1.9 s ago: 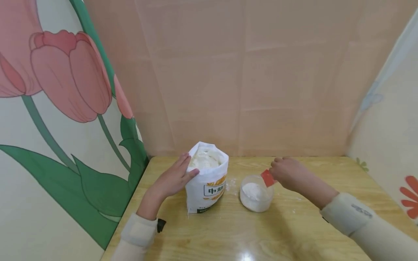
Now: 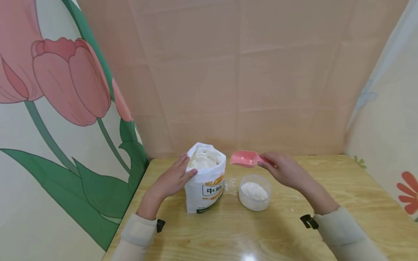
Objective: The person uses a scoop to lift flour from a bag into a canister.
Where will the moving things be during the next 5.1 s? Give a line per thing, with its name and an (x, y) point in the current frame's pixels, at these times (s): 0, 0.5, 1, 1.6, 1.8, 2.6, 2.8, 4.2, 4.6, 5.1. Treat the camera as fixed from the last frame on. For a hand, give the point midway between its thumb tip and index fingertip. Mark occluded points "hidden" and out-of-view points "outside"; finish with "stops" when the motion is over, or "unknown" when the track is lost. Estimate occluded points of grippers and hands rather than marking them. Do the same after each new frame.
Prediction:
pink plastic scoop: (246, 159) (232, 151) (223, 151) (211, 156) (211, 155) (207, 164) (207, 165) (219, 153) (218, 155) (222, 154)
right hand: (266, 166) (251, 155) (241, 154) (229, 154) (229, 152) (225, 164) (223, 165) (235, 154) (235, 157) (239, 156)

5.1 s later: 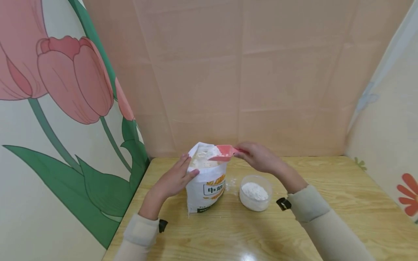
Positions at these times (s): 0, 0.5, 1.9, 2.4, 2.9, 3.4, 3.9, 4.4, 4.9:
pink plastic scoop: (224, 153) (241, 152) (263, 181) (261, 178) (256, 170) (237, 151) (221, 152) (212, 157) (203, 158)
right hand: (241, 156) (261, 157) (281, 181) (281, 176) (274, 171) (255, 155) (238, 155) (227, 153) (218, 157)

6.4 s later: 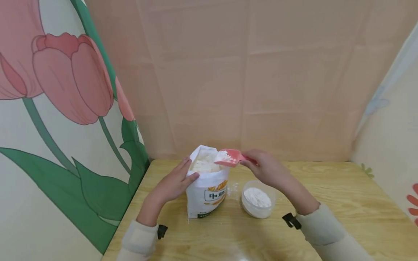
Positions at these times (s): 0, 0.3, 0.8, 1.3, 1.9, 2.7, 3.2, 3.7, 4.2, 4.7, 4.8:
pink plastic scoop: (229, 157) (242, 160) (256, 169) (269, 186) (270, 183) (263, 172) (250, 162) (227, 154) (220, 156) (218, 160) (217, 161)
right hand: (247, 163) (260, 165) (275, 174) (286, 190) (290, 184) (283, 179) (270, 169) (247, 159) (239, 158) (234, 156) (232, 157)

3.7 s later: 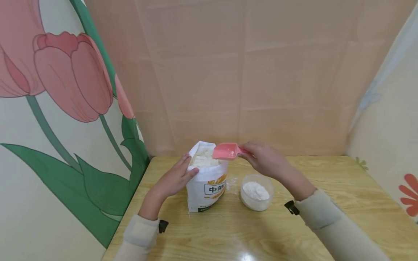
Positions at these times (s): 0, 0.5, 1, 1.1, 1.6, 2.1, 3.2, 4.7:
pink plastic scoop: (227, 151) (220, 153) (218, 157) (217, 157) (212, 163) (213, 160) (218, 154) (265, 177)
right hand: (246, 155) (238, 154) (233, 153) (231, 154) (227, 162) (227, 161) (235, 155) (283, 178)

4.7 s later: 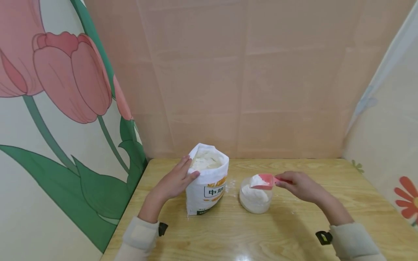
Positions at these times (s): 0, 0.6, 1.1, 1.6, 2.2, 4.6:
pink plastic scoop: (264, 181) (266, 187) (265, 182) (263, 180) (254, 166) (208, 163)
right hand: (283, 183) (282, 188) (286, 181) (282, 183) (273, 171) (223, 163)

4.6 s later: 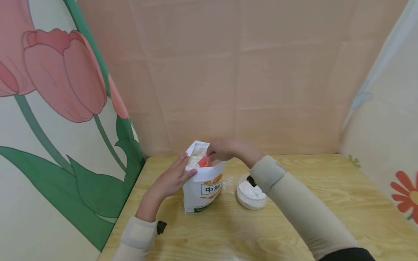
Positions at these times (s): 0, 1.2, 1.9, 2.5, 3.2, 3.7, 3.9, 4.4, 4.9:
pink plastic scoop: (204, 161) (224, 151) (259, 167) (265, 184) (264, 176) (262, 172) (255, 164) (232, 148) (208, 158)
right hand: (220, 160) (242, 156) (277, 170) (283, 183) (283, 176) (280, 175) (274, 167) (251, 150) (225, 157)

